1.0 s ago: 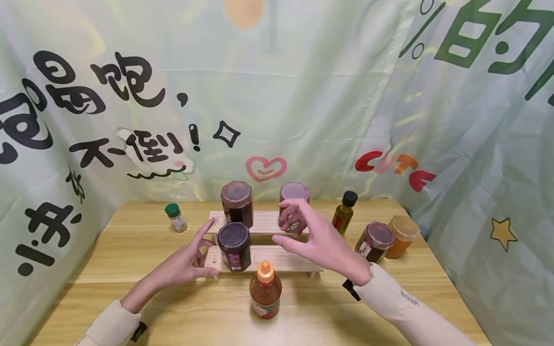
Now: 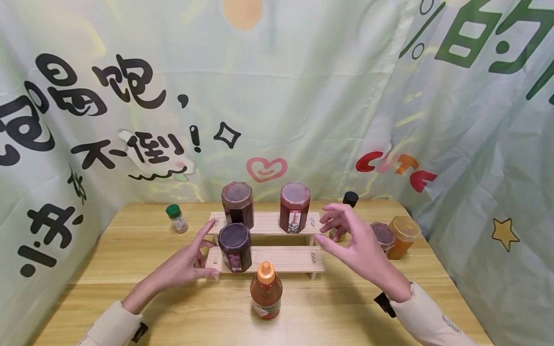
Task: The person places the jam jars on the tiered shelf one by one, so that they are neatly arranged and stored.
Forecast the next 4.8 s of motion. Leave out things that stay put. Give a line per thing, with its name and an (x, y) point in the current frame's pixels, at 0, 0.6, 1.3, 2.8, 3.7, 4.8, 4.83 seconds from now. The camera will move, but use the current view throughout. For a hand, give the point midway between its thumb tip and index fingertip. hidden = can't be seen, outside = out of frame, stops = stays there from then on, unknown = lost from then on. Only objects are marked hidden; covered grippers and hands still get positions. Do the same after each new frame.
dark red jam jar: (378, 240) (378, 240) (378, 240) (376, 245) (374, 244) (366, 251) (366, 251)
right hand: (324, 225) (360, 233) (384, 238) (387, 245) (382, 237) (375, 247) (375, 247)

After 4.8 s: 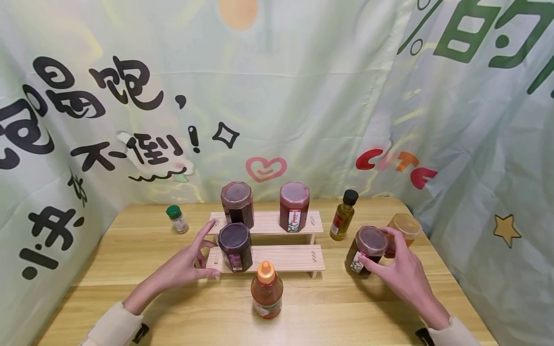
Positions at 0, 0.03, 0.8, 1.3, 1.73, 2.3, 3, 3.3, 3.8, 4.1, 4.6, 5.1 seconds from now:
dark red jam jar: (366, 250) (365, 250) (349, 249) (330, 247) (312, 247) (295, 247) (281, 247) (279, 246) (274, 245) stops
right hand: (376, 245) (375, 245) (358, 245) (339, 243) (319, 244) (300, 244) (285, 244) (283, 242) (281, 241) (278, 240) (280, 240) (286, 238)

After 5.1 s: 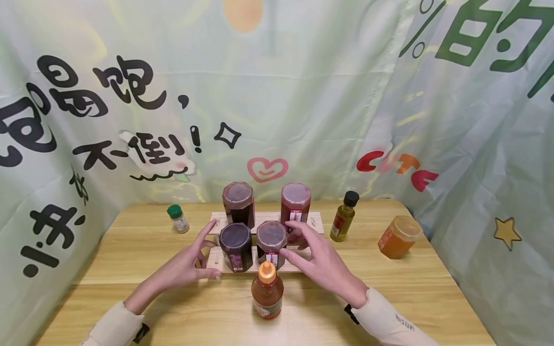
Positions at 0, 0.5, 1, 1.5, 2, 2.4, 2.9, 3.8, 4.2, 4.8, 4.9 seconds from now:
orange jam jar: (400, 236) (400, 236) (400, 236) (400, 236) (400, 236) (400, 236) (400, 236) (400, 235) (396, 241) (388, 250) (386, 251)
right hand: (287, 239) (302, 237) (322, 238) (358, 241) (393, 246) (418, 243) (416, 235) (412, 231) (408, 234) (398, 242) (395, 243)

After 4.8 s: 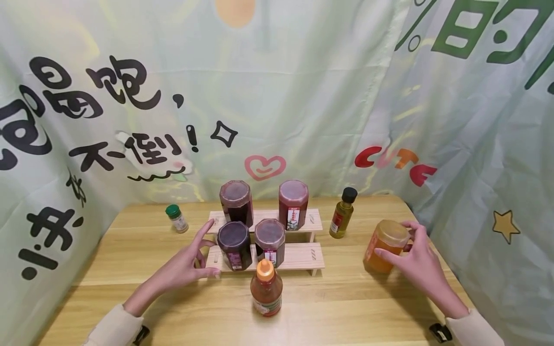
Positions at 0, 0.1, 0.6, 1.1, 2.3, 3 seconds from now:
orange jam jar: (386, 246) (384, 247) (370, 249) (353, 248) (312, 246) (309, 246)
right hand: (396, 238) (393, 239) (380, 242) (362, 244) (319, 243) (314, 242)

